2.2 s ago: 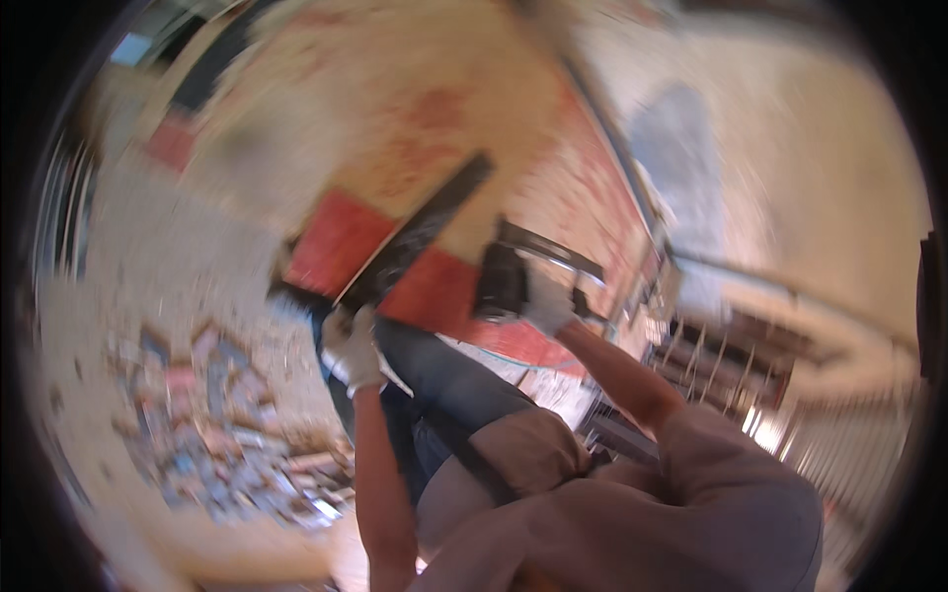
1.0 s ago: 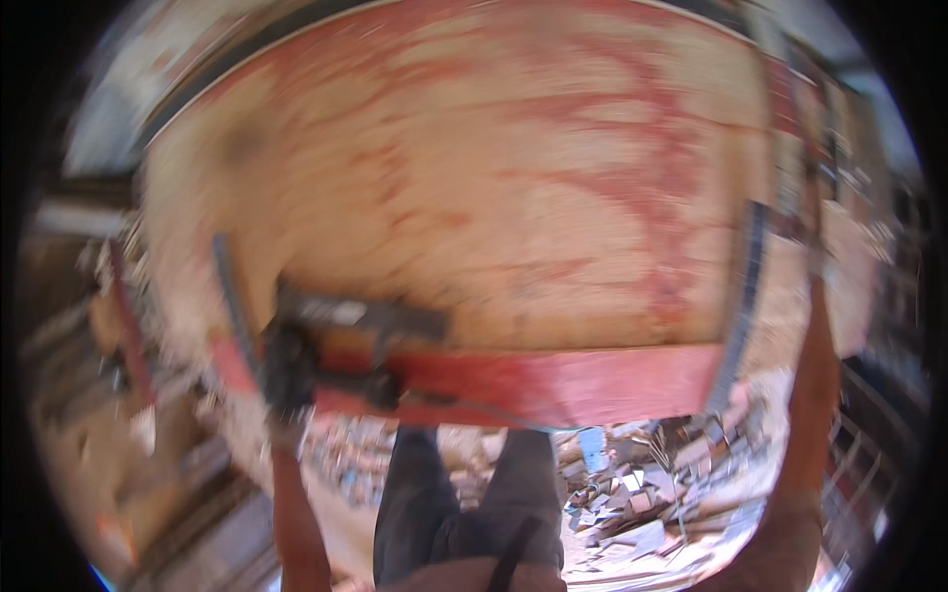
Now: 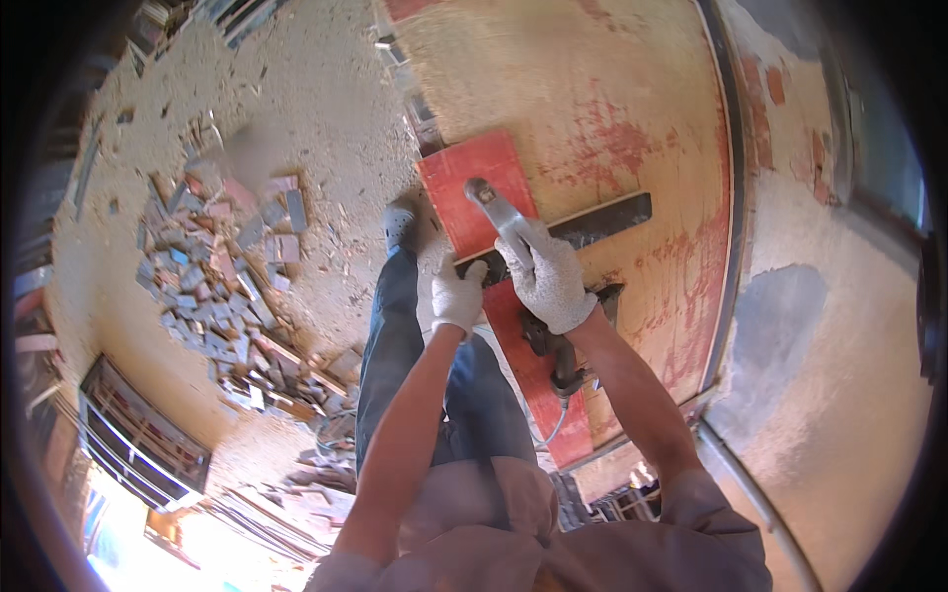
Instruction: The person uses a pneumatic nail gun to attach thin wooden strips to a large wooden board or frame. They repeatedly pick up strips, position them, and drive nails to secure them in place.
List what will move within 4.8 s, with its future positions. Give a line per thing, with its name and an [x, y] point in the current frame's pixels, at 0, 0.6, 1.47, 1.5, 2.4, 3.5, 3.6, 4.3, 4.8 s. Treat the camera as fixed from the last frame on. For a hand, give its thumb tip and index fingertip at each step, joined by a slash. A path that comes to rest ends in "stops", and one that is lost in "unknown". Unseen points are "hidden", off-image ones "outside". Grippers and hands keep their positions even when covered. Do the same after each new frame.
black pneumatic nail gun: [563, 343] [563, 343] [563, 343] [563, 343] [563, 343] [563, 343] [563, 343] [565, 327] [614, 327]
claw hammer: [499, 215] [419, 177] [624, 249] [637, 255] hidden [640, 254] stops
black wooden strip with chalk marks: [563, 235] [574, 236] [552, 241] [551, 241] [525, 146] stops
left hand: [483, 265]/[464, 253] [495, 269]/[475, 257] [478, 274]/[457, 267] [476, 276]/[457, 270] [439, 207]/[416, 188] [438, 209]/[419, 191] [438, 208]/[418, 190] [437, 196]/[419, 193] [438, 192]/[420, 191]
right hand: [502, 256]/[505, 228] [472, 211]/[465, 201] [603, 259]/[616, 243] [622, 269]/[638, 257] [508, 181]/[491, 136] [503, 179]/[491, 138] [504, 180]/[491, 139] [566, 348]/[602, 313] [586, 344]/[584, 344]

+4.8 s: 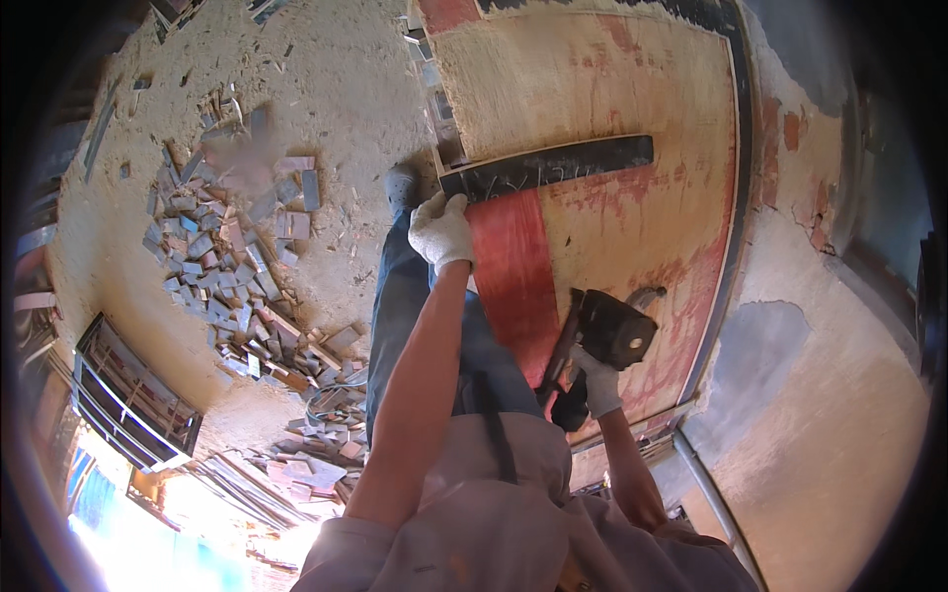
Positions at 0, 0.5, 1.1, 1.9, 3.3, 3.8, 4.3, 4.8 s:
black pneumatic nail gun: [601, 343] [537, 254] [544, 266] [564, 254] [589, 252] [564, 239] [567, 254] [563, 249]
right hand: [574, 355]/[572, 354] [524, 293]/[520, 275] [525, 312]/[524, 288] [534, 295]/[541, 282] [553, 281]/[558, 274] [532, 267]/[538, 261] [537, 296]/[547, 263] [543, 285]/[543, 258]

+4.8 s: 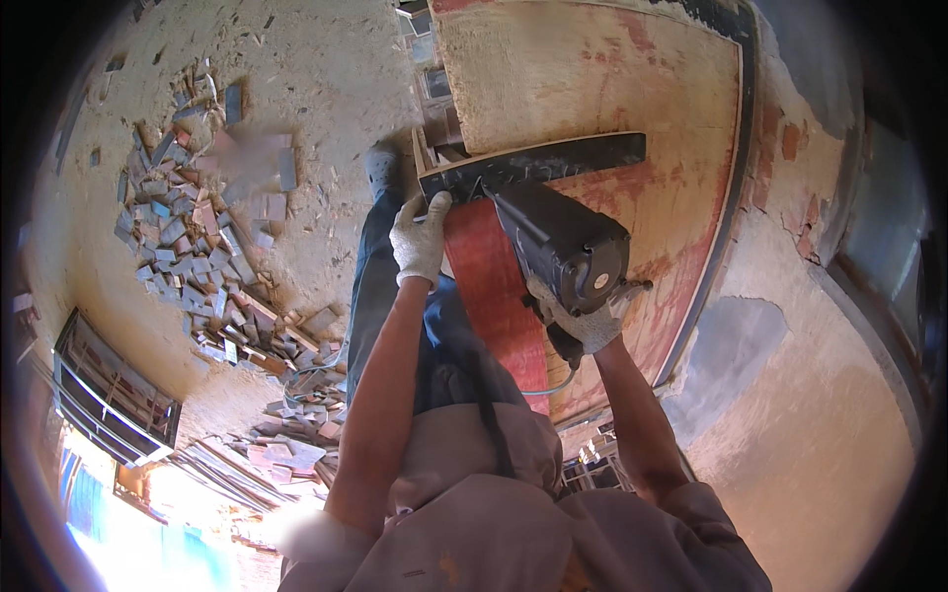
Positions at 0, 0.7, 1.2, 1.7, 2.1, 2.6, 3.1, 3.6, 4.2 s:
black pneumatic nail gun: [564, 252] [544, 259] [535, 305] [542, 331] [533, 341] stops
claw hammer: [634, 292] [634, 292] [634, 292] [634, 292] [635, 285] [541, 243] [512, 222] [464, 234] [563, 441]
black wooden strip with chalk marks: [533, 163] [529, 166] [546, 172] [581, 191] [576, 195] [550, 186] [530, 173] [519, 171] [603, 227]
long red wooden board: [496, 293] [496, 293] [496, 293] [519, 315] [509, 306] [500, 303] [506, 296] [498, 310] [499, 328]
left hand: [445, 196]/[425, 196] [439, 207]/[428, 204] [431, 209]/[423, 205] [458, 236]/[435, 223] [471, 236]/[442, 225] [482, 245]/[451, 230] [490, 249]/[456, 239] [479, 248]/[446, 243] [458, 230]/[433, 224]
right hand: [539, 284]/[540, 257] [526, 297]/[534, 272] [517, 332]/[540, 290] [557, 342]/[583, 319] [621, 291]/[633, 291] [525, 253]/[530, 227] [519, 239]/[524, 228] [475, 255]/[483, 240] [531, 433]/[528, 439]

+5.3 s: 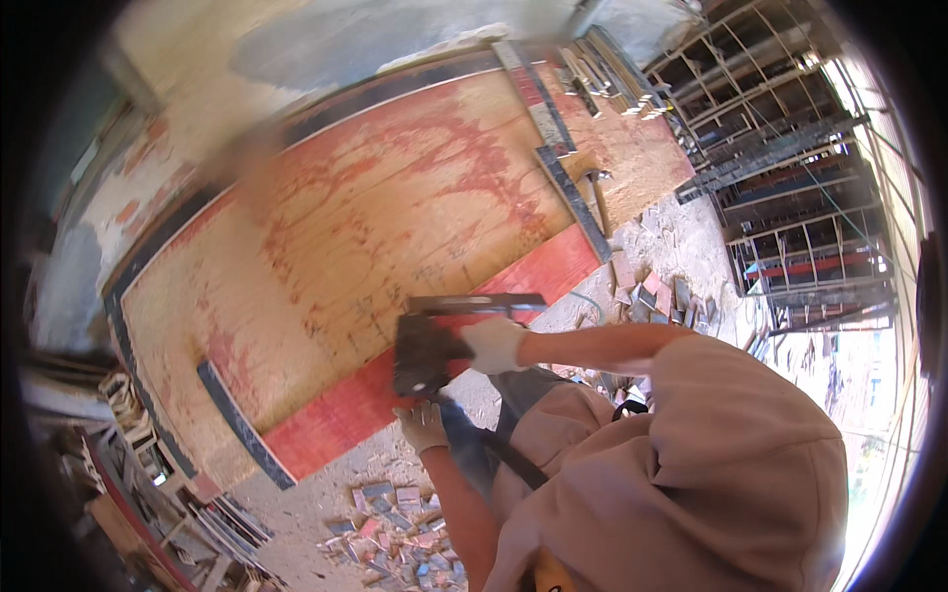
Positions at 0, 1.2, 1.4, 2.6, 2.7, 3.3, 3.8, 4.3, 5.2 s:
black pneumatic nail gun: [441, 340] [636, 183] stops
black wooden strip with chalk marks: [243, 426] [264, 374] [236, 385] [76, 289] [48, 287] [73, 269] hidden hidden hidden
long red wooden board: [430, 360] [492, 360] [468, 325] [309, 84] [278, 94] [248, 65] stops
plain black wooden strip: [573, 203] [646, 173] [643, 140] [601, 89] [586, 77] hidden hidden hidden hidden
L-shaped wooden corner piece: hidden hidden hidden hidden hidden hidden hidden [221, 519] [244, 512]
left hand: [393, 408]/[400, 394] [411, 395]/[411, 384] [400, 364]/[397, 355] [277, 79]/[272, 85] [290, 115]/[279, 110] [455, 469]/[464, 474] [391, 540]/[398, 533] [288, 565]/[293, 560] [258, 564]/[255, 562]
right hand: [475, 361]/[476, 344] [686, 256]/[677, 244] [683, 230]/[679, 222] [602, 84]/[593, 92] [600, 91]/[593, 97] [556, 148]/[559, 155] [334, 378]/[342, 385] [239, 496]/[242, 485] [240, 486]/[244, 484]

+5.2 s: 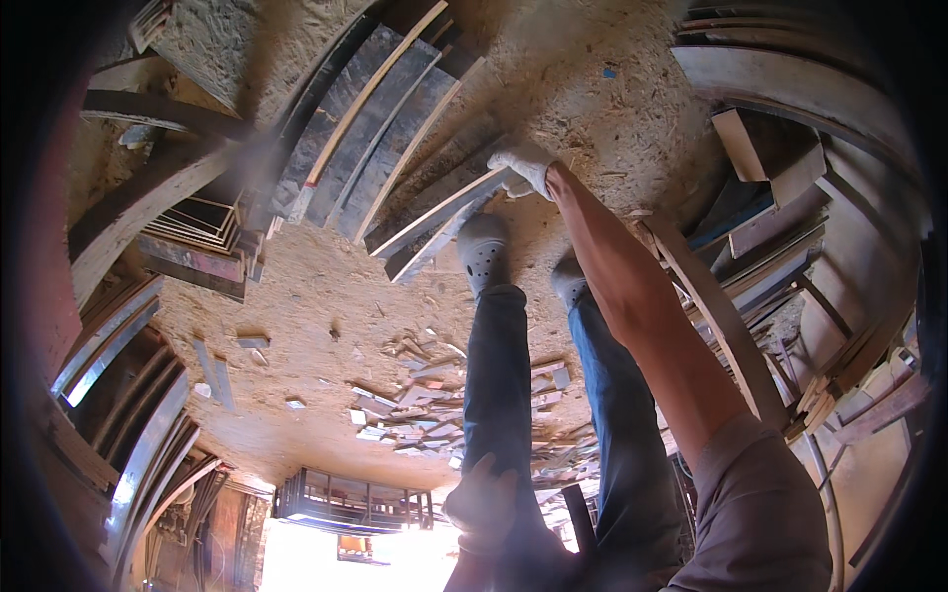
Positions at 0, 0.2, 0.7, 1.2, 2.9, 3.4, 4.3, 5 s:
plain black wooden strip: hidden hidden hidden hidden hidden hidden [800, 515] [782, 495]
L-shaped wooden corner piece: [441, 212] [433, 210] [442, 279] [732, 505] [701, 551] [697, 546] [755, 510] [755, 503]
L-shaped wooden corner piece: [437, 241] [428, 246] [437, 294] [659, 508] [844, 412] stops
left hand: [506, 473]/[491, 458] [506, 472]/[493, 459] [478, 453]/[468, 443] [676, 522]/[680, 477] [698, 529]/[692, 530] [749, 492]/[743, 486] [794, 519]/[802, 510] [752, 506]/[758, 501]
right hand: [488, 162]/[492, 166] [479, 178]/[486, 180] [469, 287]/[482, 278] outside [697, 556]/[703, 558] [695, 544]/[693, 545] [749, 501]/[762, 497] [748, 496]/[762, 489]

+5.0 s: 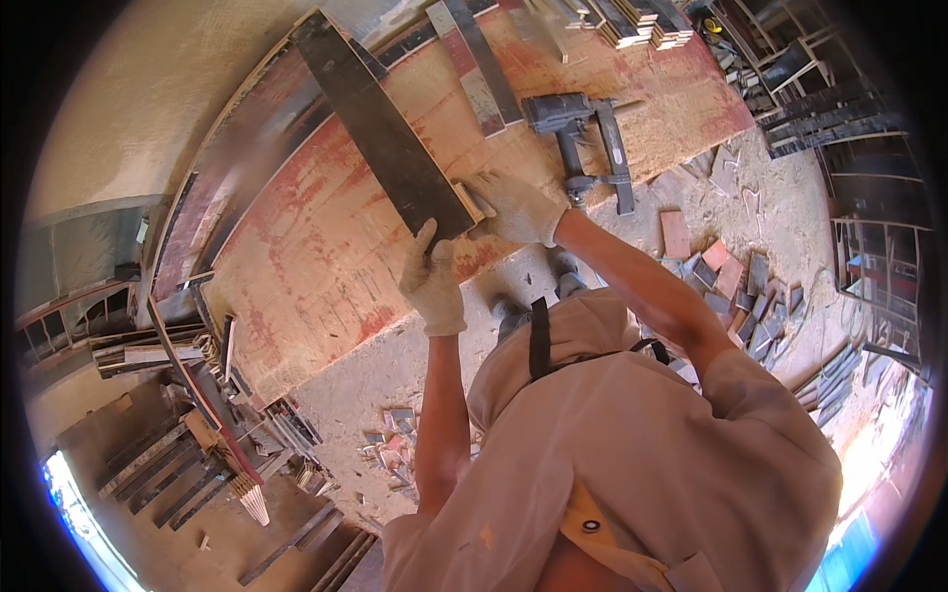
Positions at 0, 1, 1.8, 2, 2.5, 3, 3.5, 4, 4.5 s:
black pneumatic nail gun: [578, 138] [578, 138] [578, 138] [577, 135] [621, 151] [540, 222] [539, 223] [519, 226] [546, 214]
black wooden strip with chalk marks: [175, 360] [179, 348] [174, 329] [174, 329] [174, 329] hidden hidden hidden hidden
plain black wooden strip: [382, 130] [385, 139] [382, 135] [378, 140] [402, 143] [417, 141] stops
L-shaped wooden corner piece: [470, 203] [470, 209] [481, 203] [481, 203] [469, 210] [457, 216] [446, 223] stops
left hand: [447, 242]/[431, 224] [452, 244]/[422, 225] [452, 248]/[427, 232] [453, 253]/[424, 238] [476, 241]/[453, 229] [486, 229]/[470, 216] stops
right hand: [470, 235]/[457, 178] [462, 240]/[449, 198] [545, 167]/[574, 132] [554, 157]/[602, 134] [615, 167]/[616, 165] [557, 283]/[560, 284] [550, 286]/[550, 273] [533, 294]/[535, 286] [552, 280]/[561, 289]

